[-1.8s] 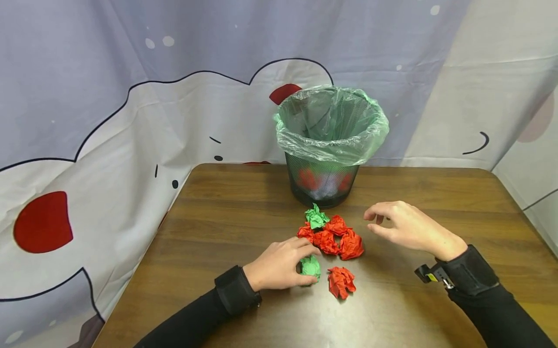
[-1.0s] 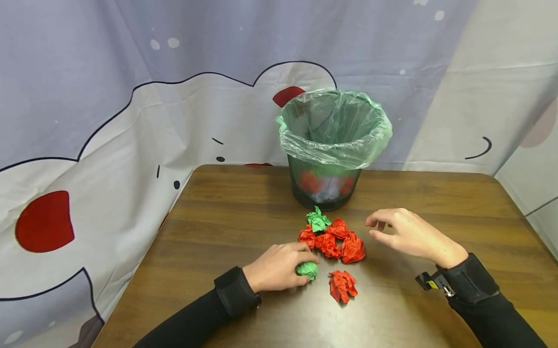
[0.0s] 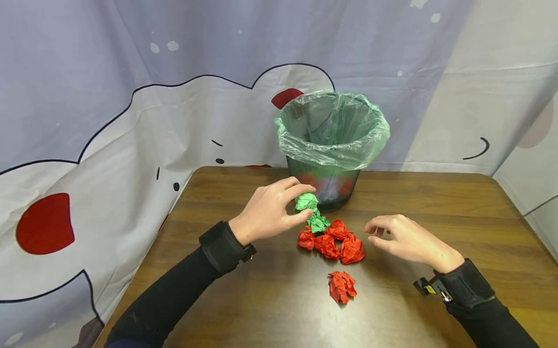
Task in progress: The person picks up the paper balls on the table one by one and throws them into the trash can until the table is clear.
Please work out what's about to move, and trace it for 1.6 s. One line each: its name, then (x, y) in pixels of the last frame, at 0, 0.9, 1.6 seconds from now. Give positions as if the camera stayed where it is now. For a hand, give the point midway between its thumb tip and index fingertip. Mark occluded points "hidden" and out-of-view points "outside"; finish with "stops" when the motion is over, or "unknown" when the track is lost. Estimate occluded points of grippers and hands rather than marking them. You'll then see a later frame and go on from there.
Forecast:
crumpled green paper ball: (306, 203) (311, 131) (308, 96)
left hand: (309, 203) (314, 132) (313, 98)

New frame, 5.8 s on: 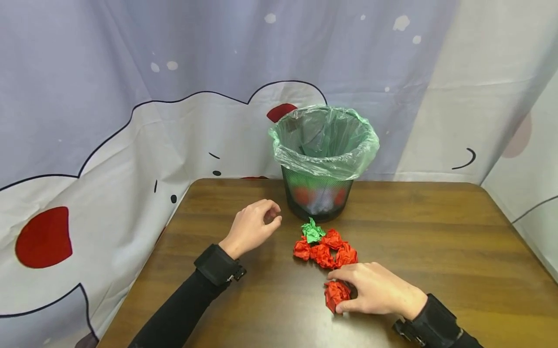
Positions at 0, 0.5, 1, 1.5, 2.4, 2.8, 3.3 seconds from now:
crumpled red paper ball: (337, 296) (337, 297) (340, 296) (346, 271) (360, 170) (362, 139) (356, 119)
right hand: (328, 291) (326, 294) (329, 292) (334, 268) (351, 172) (352, 143) (346, 123)

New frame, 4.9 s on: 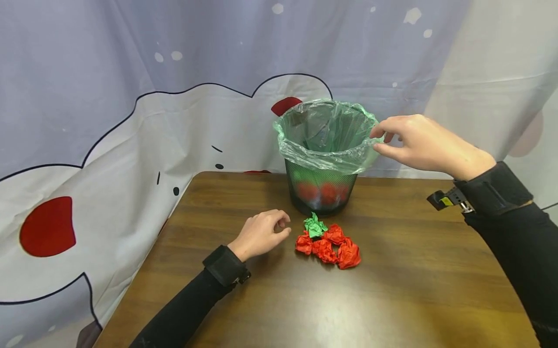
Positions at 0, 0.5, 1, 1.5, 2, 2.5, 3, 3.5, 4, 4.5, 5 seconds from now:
crumpled red paper ball: (304, 244) (304, 244) (304, 244) (304, 244) (305, 244) (304, 244) (303, 245) (300, 240) (298, 219) (302, 187) (309, 144)
left hand: (286, 225) (290, 229) (295, 231) (300, 233) (304, 236) (305, 241) (304, 243) (301, 239) (299, 218) (303, 187) (310, 143)
right hand: (368, 145) (375, 168) (369, 196) (363, 214) (358, 227) (357, 231) (357, 233) (360, 237) stops

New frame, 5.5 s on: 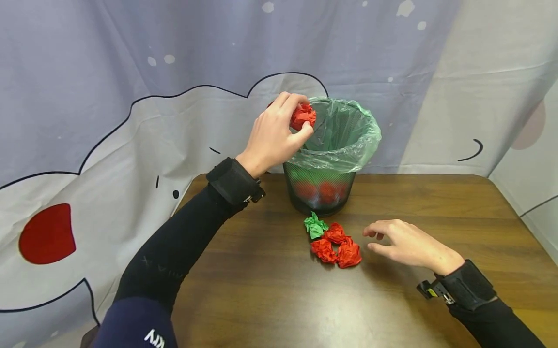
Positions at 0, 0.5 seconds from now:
left hand: (304, 117) (302, 103)

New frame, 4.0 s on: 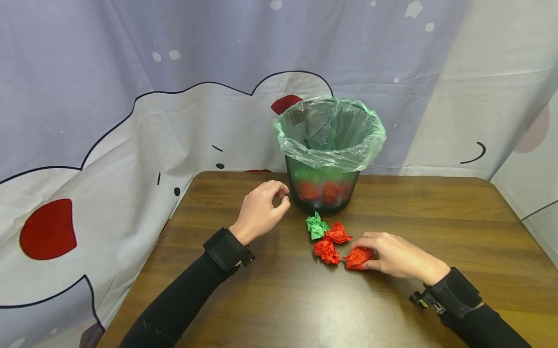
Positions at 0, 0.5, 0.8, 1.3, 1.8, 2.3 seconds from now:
large crumpled red paper ball: (358, 258) (364, 245) (364, 227) (367, 194) (367, 148) (362, 113)
left hand: (283, 197) (284, 199) (285, 202) (284, 203) (287, 209) (288, 214)
right hand: (350, 256) (355, 244) (357, 227) (362, 195) (363, 152) (358, 119)

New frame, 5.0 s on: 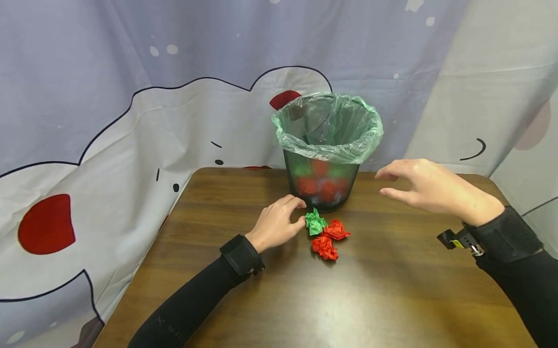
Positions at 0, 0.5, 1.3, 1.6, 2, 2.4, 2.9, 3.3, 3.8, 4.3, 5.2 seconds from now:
crumpled green paper ball: (315, 222) (315, 222) (315, 222) (315, 223) (316, 223) (316, 227) (310, 221) (306, 210) (308, 183) (311, 143) (310, 101)

